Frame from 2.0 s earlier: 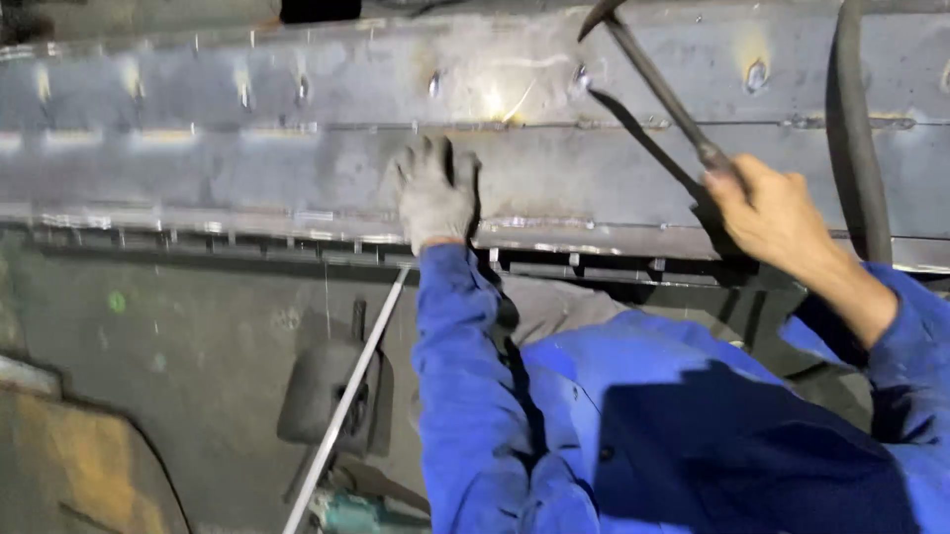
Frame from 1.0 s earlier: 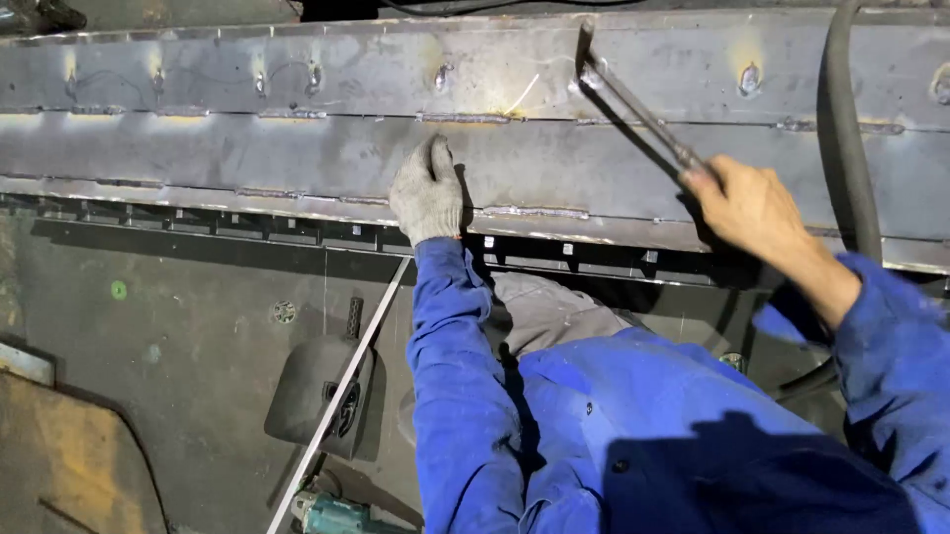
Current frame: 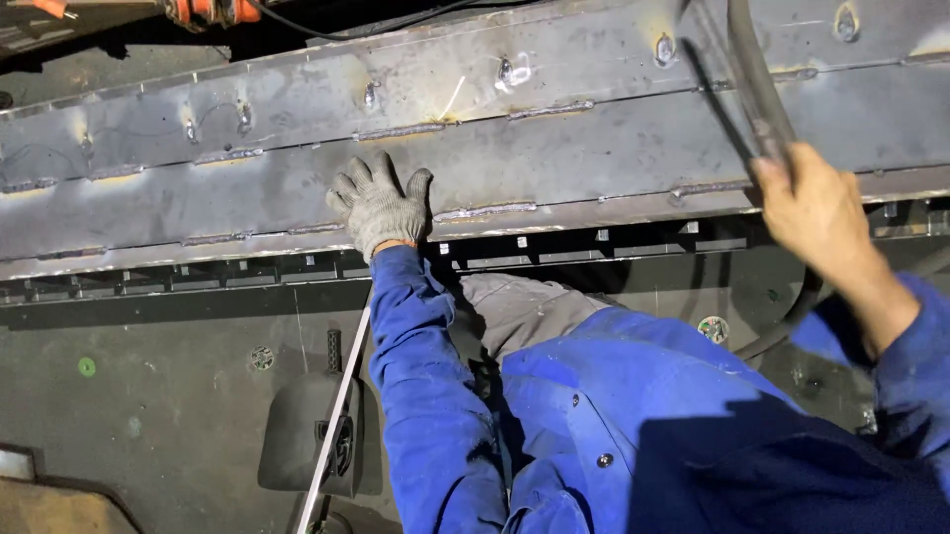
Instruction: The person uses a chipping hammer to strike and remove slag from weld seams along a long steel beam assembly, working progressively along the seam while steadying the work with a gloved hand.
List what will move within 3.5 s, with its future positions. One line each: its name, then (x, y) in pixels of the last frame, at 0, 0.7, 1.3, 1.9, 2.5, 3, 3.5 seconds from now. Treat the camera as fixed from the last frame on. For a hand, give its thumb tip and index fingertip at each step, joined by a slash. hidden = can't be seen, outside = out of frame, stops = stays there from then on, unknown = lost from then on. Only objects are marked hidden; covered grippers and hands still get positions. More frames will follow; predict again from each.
metal chipping hammer: (735, 82) (716, 71) (726, 71) (771, 64) (769, 68) (719, 69) (786, 69)
right hand: (762, 162)/(784, 165) (753, 153)/(764, 150) (751, 154)/(768, 148) (772, 136)/(780, 134) (770, 129)/(777, 128) (750, 155)/(759, 153) (778, 126)/(778, 122)

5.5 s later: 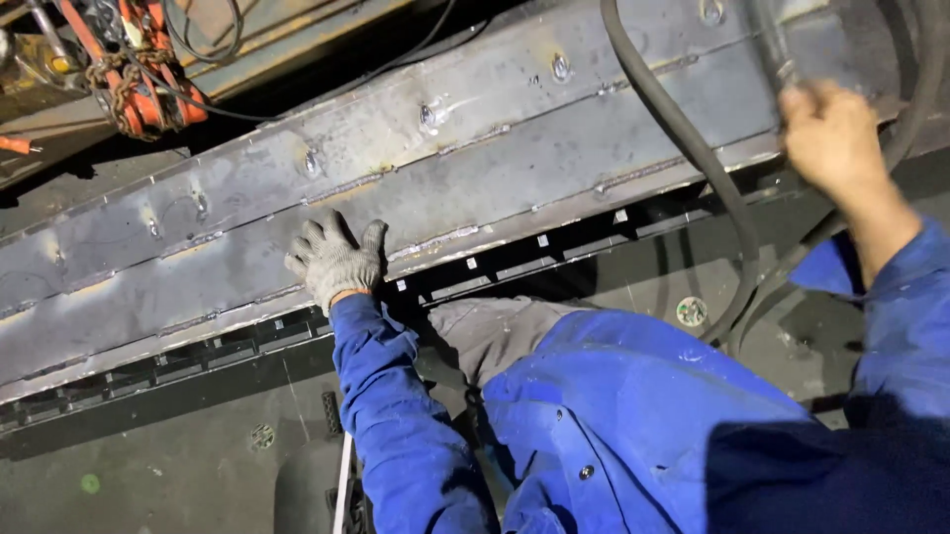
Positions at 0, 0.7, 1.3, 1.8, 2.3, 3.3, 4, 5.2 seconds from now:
metal chipping hammer: (773, 37) (777, 42) (769, 41) (817, 26) (780, 29) (796, 26) (818, 41) (573, 119)
right hand: (826, 78)/(822, 75) (802, 92)/(801, 96) (801, 92)/(800, 96) (826, 61)/(817, 58) (808, 78)/(803, 84) (813, 75)/(813, 71) (818, 74)/(809, 68) (639, 192)/(637, 168)

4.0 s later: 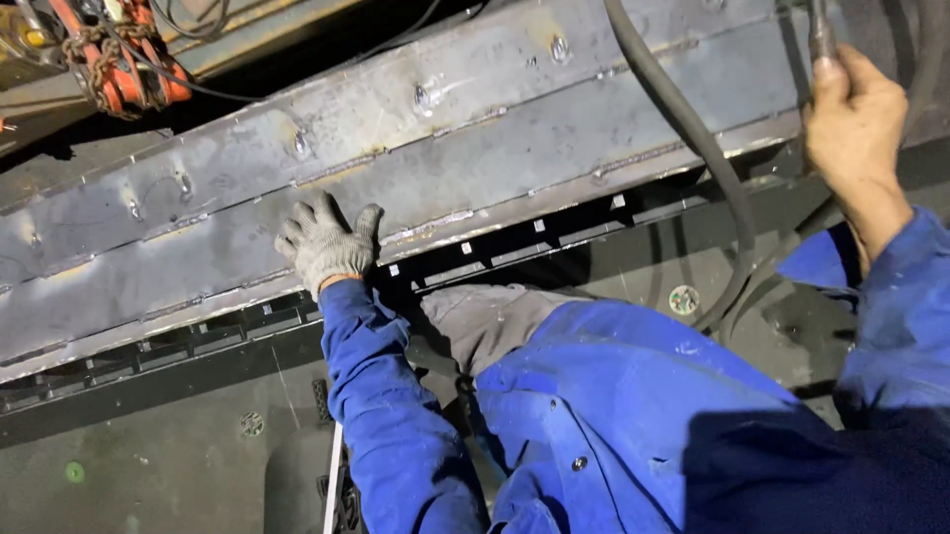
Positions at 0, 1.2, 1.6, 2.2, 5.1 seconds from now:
metal chipping hammer: (821, 30) (575, 102) (637, 89) (596, 100) hidden
left hand: (377, 211)/(318, 195) (372, 224)/(319, 210) (370, 227)/(316, 211) (376, 232)/(319, 218) (293, 291)/(255, 280)
right hand: (820, 63)/(811, 57) (639, 178)/(638, 154) (671, 151)/(674, 119) (652, 162)/(652, 142) unknown

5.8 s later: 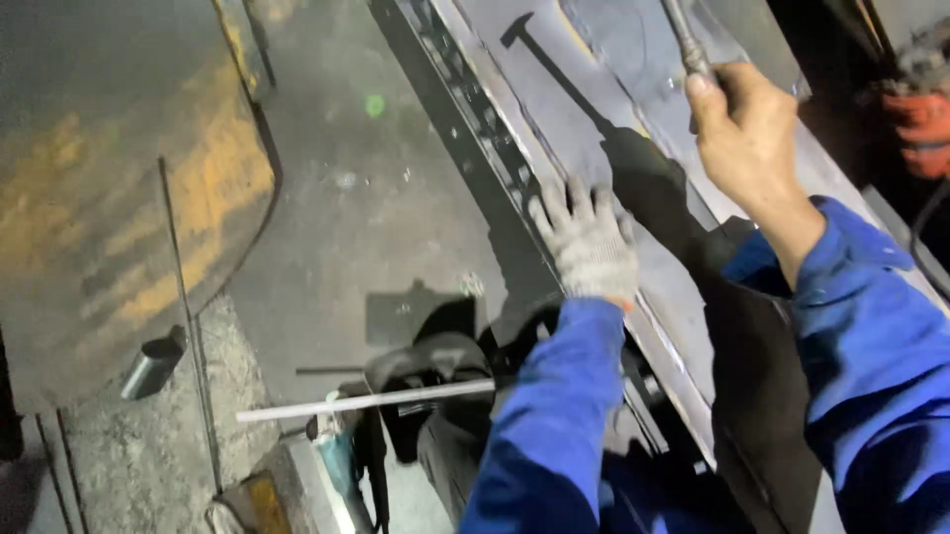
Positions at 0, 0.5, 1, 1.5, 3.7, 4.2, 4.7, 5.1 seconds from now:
metal chipping hammer: (684, 33) (647, 21) (673, 6) (663, 22) hidden hidden (618, 26) (603, 62)
right hand: (692, 82)/(701, 97) (663, 44)/(677, 50) (668, 34)/(678, 39) (673, 41)/(687, 53) outside/(597, 5) (580, 4)/(580, 6) (632, 55)/(634, 57) (650, 123)/(655, 113)

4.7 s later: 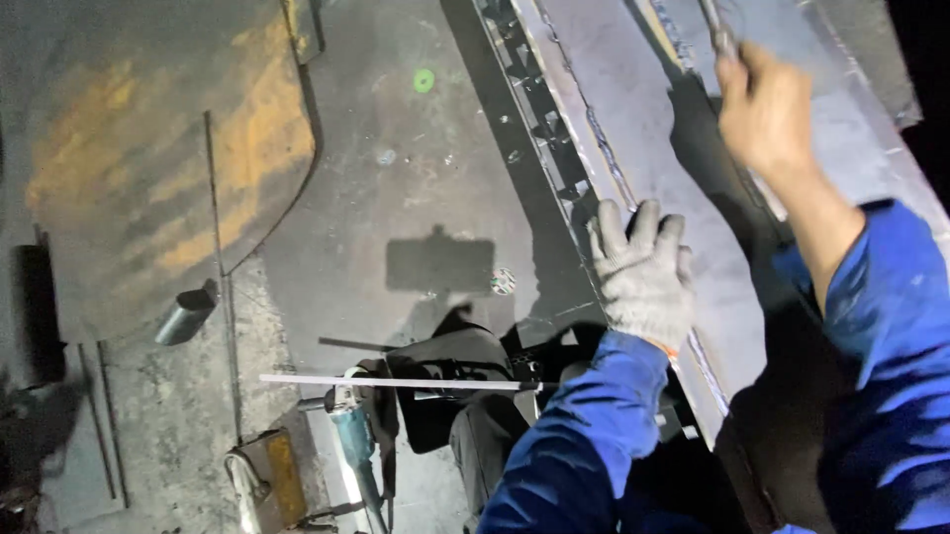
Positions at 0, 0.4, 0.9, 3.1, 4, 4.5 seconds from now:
metal chipping hammer: (717, 27) (693, 69) (729, 71) (761, 201) (874, 346) (941, 391)
left hand: (689, 256)/(677, 221) (683, 263)/(670, 230) (688, 267)/(674, 231) (651, 249)/(627, 213) (648, 204)/(644, 167) (807, 284)/(770, 239)
right hand: (729, 63)/(730, 66) (739, 148)/(745, 135) (731, 126)/(735, 110) (802, 308)/(814, 286) (920, 459)/(929, 439) outside

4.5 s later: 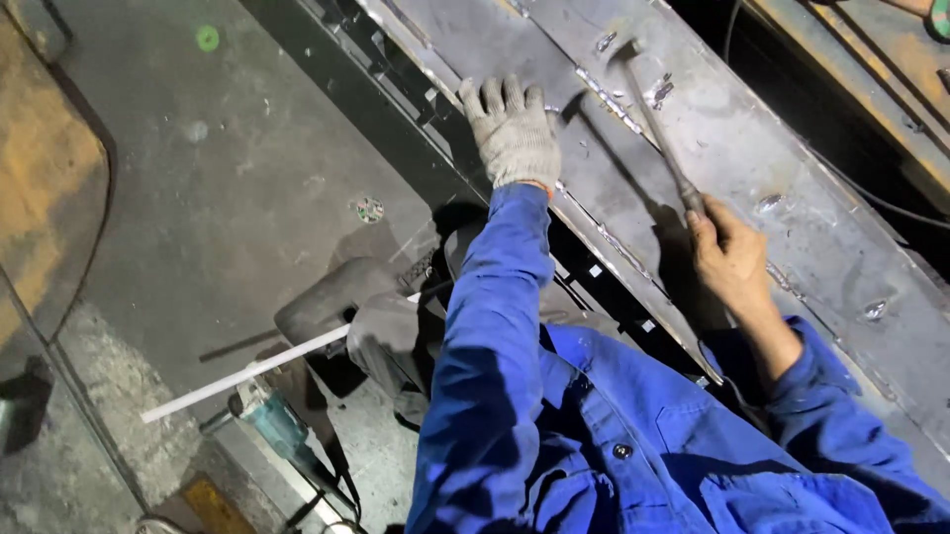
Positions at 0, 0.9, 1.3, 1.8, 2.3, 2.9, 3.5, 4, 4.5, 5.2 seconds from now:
metal chipping hammer: (659, 133) (842, 301) (850, 325) (897, 352) outside outside outside outside (931, 445) (858, 486)
left hand: (541, 87)/(510, 69) (584, 127)/(567, 95) (583, 126)/(568, 95) (595, 118)/(577, 88) (597, 114)/(578, 83) (602, 120)/(583, 92) (600, 115)/(581, 85) (600, 116)/(579, 86) (596, 107)/(573, 76) (598, 110)/(575, 76)
right hand: (702, 212)/(704, 195) (890, 400)/(896, 388) (892, 420)/(899, 409) (942, 454)/(943, 442) outside outside outside outside outside outside

